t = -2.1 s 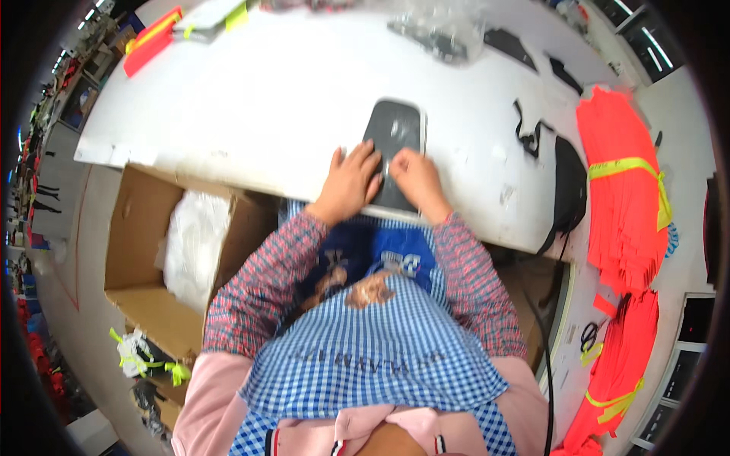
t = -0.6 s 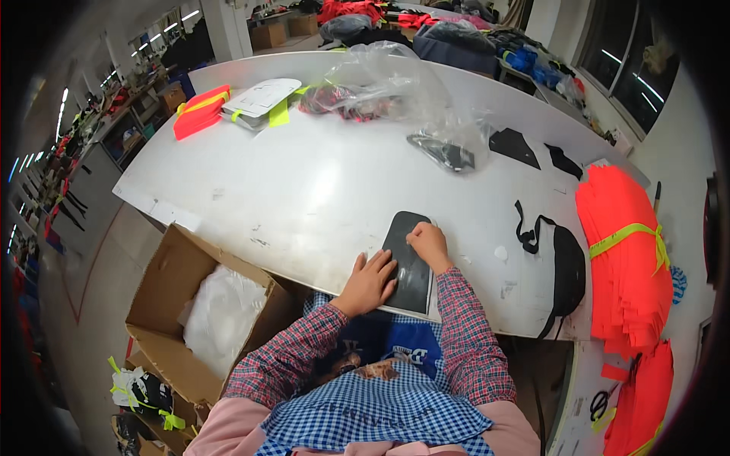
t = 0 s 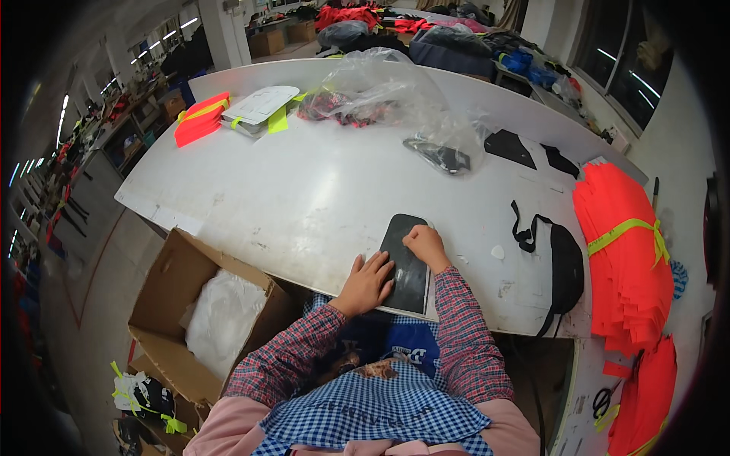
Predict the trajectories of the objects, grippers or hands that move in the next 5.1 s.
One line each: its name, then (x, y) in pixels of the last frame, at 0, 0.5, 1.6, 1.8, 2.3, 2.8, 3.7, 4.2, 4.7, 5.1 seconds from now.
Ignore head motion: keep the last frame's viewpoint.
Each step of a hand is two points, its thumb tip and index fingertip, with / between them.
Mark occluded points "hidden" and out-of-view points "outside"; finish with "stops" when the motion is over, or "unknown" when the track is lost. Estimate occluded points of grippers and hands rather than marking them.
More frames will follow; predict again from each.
dark gray template with two slots: (405, 263) (404, 262) (440, 263) (446, 268) (464, 269) (412, 283) (419, 277) stops
translucent white sheet: hidden hidden (403, 258) (403, 258) (407, 263) (394, 258) (398, 253) (399, 253) (173, 235) (207, 303)
right hand: (406, 238)/(411, 239) (419, 251)/(423, 254) (446, 267)/(445, 270) (454, 270)/(453, 273) (472, 276)/(469, 274) (428, 288)/(421, 286) stops

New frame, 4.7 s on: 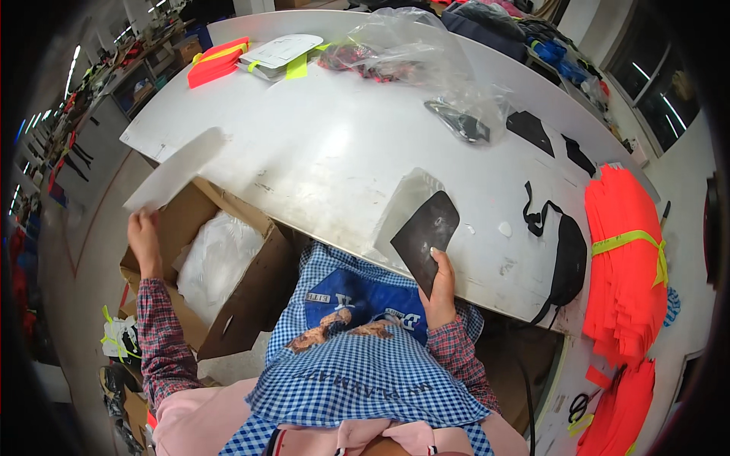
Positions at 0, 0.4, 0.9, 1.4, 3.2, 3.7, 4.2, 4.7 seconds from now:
dark gray template with two slots: (427, 237) (426, 238) (422, 239) (422, 239) (416, 222) stops
translucent white sheet: (175, 172) (202, 245) hidden hidden hidden hidden hidden hidden
left hand: (142, 209)/(148, 208) (205, 260)/(203, 263) (220, 197)/(215, 224) outside (384, 259)/(386, 233) stops
right hand: (435, 251)/(428, 245) (435, 251)/(427, 245) (434, 252)/(426, 248) (433, 252)/(427, 251) (422, 229)/(425, 231) (433, 232)/(438, 235) stops

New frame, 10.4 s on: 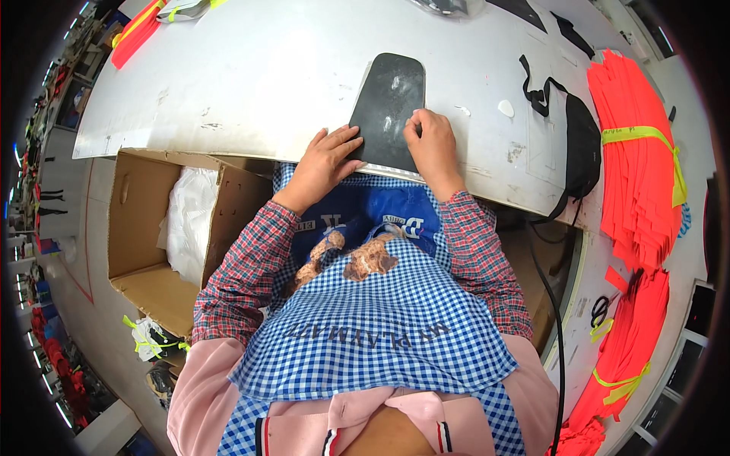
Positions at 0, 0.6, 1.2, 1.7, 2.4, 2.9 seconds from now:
left hand: (360, 164)/(360, 138) (371, 117)/(379, 98) stops
right hand: (412, 124)/(417, 126) (412, 121)/(415, 123) (393, 118)/(397, 121) (394, 122)/(399, 122) stops

